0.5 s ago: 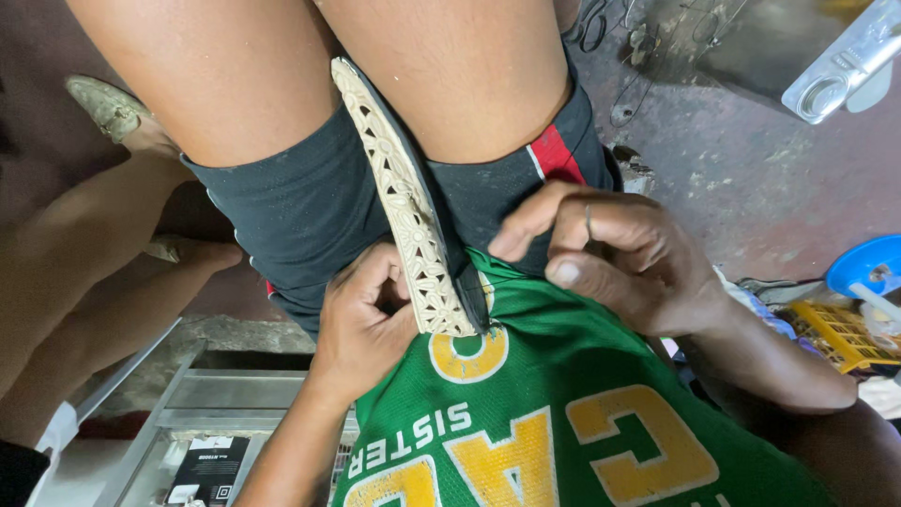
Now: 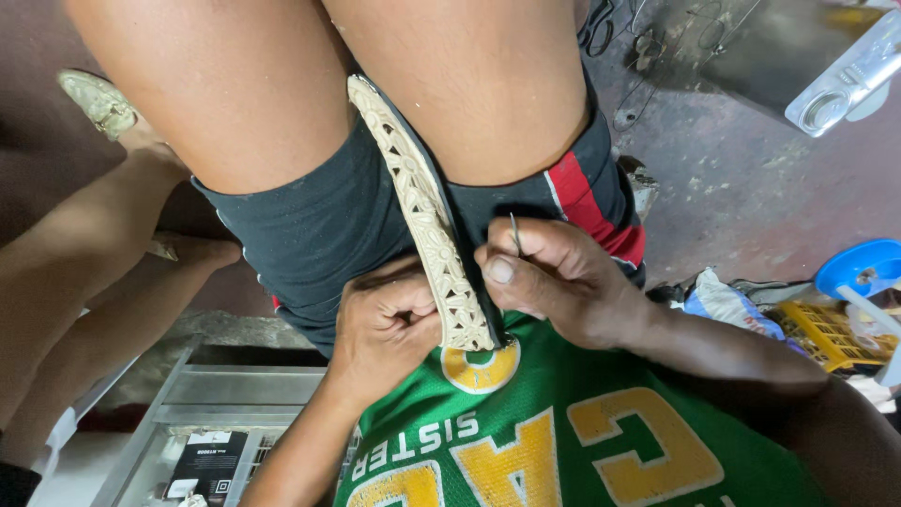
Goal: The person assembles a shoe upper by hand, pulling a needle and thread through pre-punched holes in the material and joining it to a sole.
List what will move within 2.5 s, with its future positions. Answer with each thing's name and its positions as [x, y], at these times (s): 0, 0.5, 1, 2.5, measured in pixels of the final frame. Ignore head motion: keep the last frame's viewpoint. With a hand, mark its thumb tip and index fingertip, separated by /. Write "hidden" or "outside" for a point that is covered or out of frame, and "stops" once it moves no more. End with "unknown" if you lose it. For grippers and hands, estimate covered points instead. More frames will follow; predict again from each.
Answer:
cream cut-out shoe with black sole: [429, 218] [418, 209] [406, 202] [417, 214]
stitching awl needle: [517, 241] [529, 248] [586, 220] [481, 302]
left hand: [453, 307]/[439, 310] [474, 328]/[450, 278] [427, 341]/[436, 277] [430, 325]/[448, 288]
right hand: [499, 264]/[522, 285] [535, 233]/[500, 278] [598, 227]/[589, 219] [523, 302]/[482, 293]

